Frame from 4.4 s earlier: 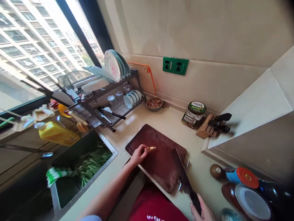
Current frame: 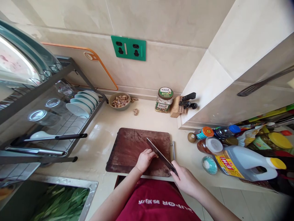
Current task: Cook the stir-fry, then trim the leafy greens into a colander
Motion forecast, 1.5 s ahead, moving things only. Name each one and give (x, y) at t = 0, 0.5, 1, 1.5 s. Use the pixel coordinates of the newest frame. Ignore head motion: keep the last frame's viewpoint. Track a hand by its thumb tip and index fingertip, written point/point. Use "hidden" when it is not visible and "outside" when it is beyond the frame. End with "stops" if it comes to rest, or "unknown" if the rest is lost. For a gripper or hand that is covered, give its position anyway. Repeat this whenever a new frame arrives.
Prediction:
cleaver with black handle: (160, 155) (156, 151) (155, 148) (161, 163)
right hand: (173, 171)/(171, 170) (167, 167)/(166, 166) (163, 163)/(163, 161) (173, 174)/(166, 166)

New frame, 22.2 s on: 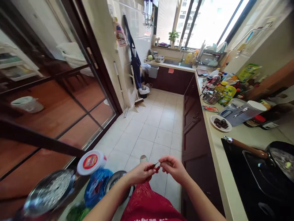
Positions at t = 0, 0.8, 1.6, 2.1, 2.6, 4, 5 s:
bunch of red chili peppers: (153, 167) (165, 90) (160, 69) (148, 62) (146, 62) (160, 62) hidden
left hand: (159, 172)/(158, 176) (166, 89)/(165, 93) (160, 67)/(159, 69) (149, 62)/(149, 62) (146, 60)/(147, 62) (161, 61)/(161, 63) unknown
right hand: (161, 165)/(160, 164) (166, 91)/(165, 92) (160, 70)/(160, 71) (151, 69)/(150, 69) (148, 62)/(148, 63) (162, 65)/(161, 66) (182, 59)/(182, 59)

